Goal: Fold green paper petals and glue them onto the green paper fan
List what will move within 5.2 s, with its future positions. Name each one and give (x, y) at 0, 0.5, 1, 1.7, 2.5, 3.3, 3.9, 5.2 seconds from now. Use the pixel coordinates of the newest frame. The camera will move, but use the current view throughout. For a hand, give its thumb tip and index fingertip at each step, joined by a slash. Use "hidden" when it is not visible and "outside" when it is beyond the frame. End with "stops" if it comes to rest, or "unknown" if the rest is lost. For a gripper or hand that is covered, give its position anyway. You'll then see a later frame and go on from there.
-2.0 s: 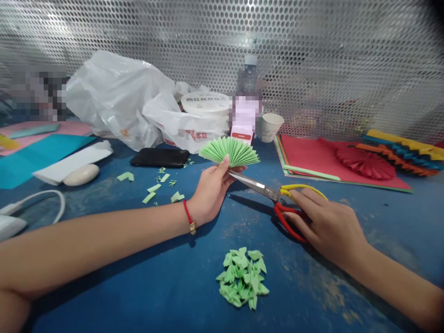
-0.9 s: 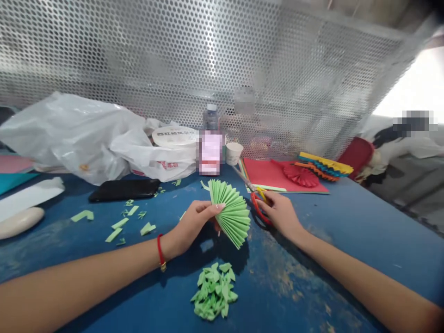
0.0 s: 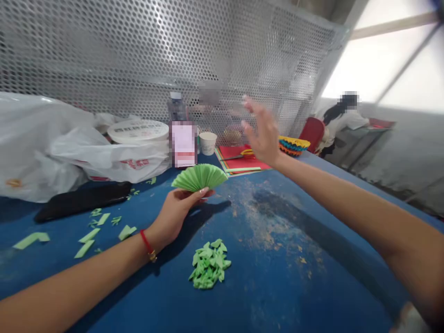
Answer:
green pleated paper fan: (200, 177) (194, 174) (193, 175) (191, 181) (202, 182) (206, 172) (208, 178) (208, 185)
scissors with red and yellow handles: (242, 155) (243, 155) (232, 157) (235, 160) stops
left hand: (211, 189)/(209, 185) (206, 183)/(201, 181) (206, 184)/(202, 181) (203, 185)/(203, 184) (208, 188)/(207, 197) (211, 195)/(205, 189) stops
right hand: (243, 125)/(240, 104) (247, 156)/(245, 151) (234, 155)/(235, 157) unknown

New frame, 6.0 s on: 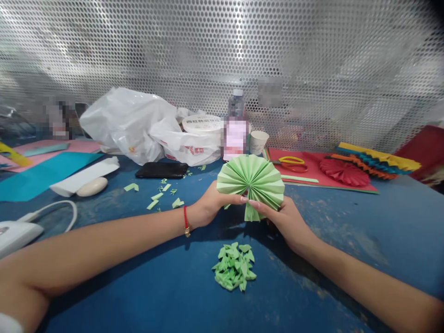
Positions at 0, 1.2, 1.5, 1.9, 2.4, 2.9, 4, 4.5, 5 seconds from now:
green pleated paper fan: (250, 183) (250, 182) (251, 182) (250, 184) (251, 184) (248, 174) (243, 196) (251, 193) (251, 187)
left hand: (251, 201)/(251, 181) (251, 200)/(250, 182) (251, 200)/(250, 182) (250, 201)/(249, 180) (248, 200)/(247, 181) (250, 194)/(244, 188) (260, 203)/(254, 190) (251, 194)/(239, 205) (257, 195)/(238, 195)
right hand: (250, 202)/(251, 207) (251, 202)/(250, 207) (252, 201)/(252, 208) (251, 201)/(256, 212) (251, 200)/(254, 209) (273, 185)/(278, 178) (253, 204)/(249, 198) (256, 197)/(255, 196) (256, 193)/(253, 208)

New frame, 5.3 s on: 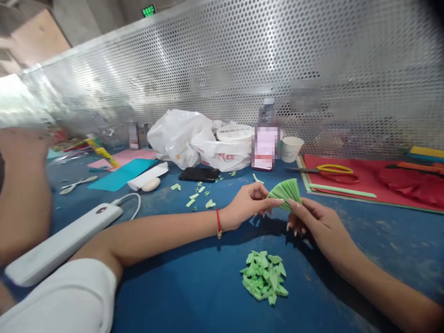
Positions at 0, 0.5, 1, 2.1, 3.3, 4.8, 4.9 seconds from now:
green pleated paper fan: (285, 192) (305, 186) (307, 185) (307, 186) (310, 192) (301, 193) (301, 193)
left hand: (287, 205)/(265, 202) (282, 197)/(270, 198) (271, 182)/(273, 193) (281, 199)/(278, 202) (286, 214)/(276, 213) stops
right hand: (286, 201)/(287, 218) (308, 188)/(303, 199) (307, 190)/(302, 197) (310, 188)/(305, 200) (297, 196)/(299, 194) (287, 202)/(293, 198) (286, 202)/(291, 199)

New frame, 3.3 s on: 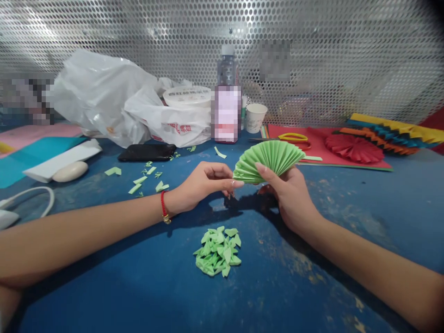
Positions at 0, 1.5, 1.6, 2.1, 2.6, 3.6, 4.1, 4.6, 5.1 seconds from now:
green pleated paper fan: (268, 161) (259, 163) (259, 163) (254, 167) (252, 166) (255, 166) stops
left hand: (244, 187)/(234, 186) (243, 183)/(234, 187) (243, 184)/(234, 186) (239, 182)/(233, 185) (236, 179)/(234, 176) (239, 180)/(231, 181) (239, 182)/(230, 181) (238, 178)/(229, 179) (236, 175)/(228, 178)
right hand: (255, 166)/(259, 163) (243, 174)/(252, 169) (242, 174)/(251, 170) (240, 176)/(243, 178) (241, 175)/(240, 179) (240, 180)/(247, 170) (242, 177)/(250, 167) stops

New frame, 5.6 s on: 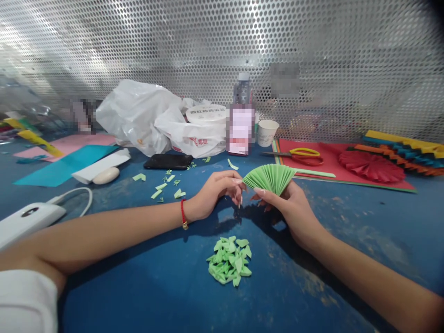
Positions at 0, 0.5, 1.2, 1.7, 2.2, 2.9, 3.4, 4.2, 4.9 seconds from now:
green pleated paper fan: (269, 178) (270, 178) (271, 178) (270, 181) (265, 185) (258, 194) (252, 219) (246, 200) (244, 184)
left hand: (243, 183)/(243, 188) (242, 185)/(242, 189) (242, 182)/(243, 190) (250, 189)/(244, 188) (247, 188)/(247, 185) (237, 187)/(234, 188) (240, 188)/(236, 188) (236, 180)/(230, 169) (229, 167)/(224, 161)
right hand: (255, 188)/(260, 183) (255, 188)/(260, 183) (255, 188)/(260, 185) (252, 192)/(257, 188) (249, 195)/(247, 190) (262, 189)/(267, 173) (239, 180)/(244, 181) (238, 171)/(238, 169) (246, 162)/(251, 161)

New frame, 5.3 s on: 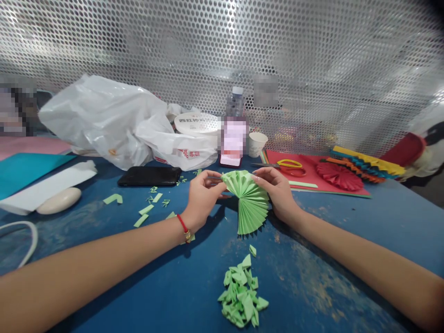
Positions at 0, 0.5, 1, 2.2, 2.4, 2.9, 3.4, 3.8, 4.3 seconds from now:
green pleated paper fan: (248, 199) (250, 198) (251, 199) (254, 200) (254, 201) (255, 203) (255, 203) (260, 202) (265, 203)
right hand: (252, 178)/(256, 175) (256, 175)/(259, 172) (255, 175)/(258, 173) (255, 175)/(260, 171) (255, 175)/(260, 171) (254, 176)/(258, 173) (254, 175)/(259, 173) (258, 176)/(263, 173) (262, 176)/(267, 174)

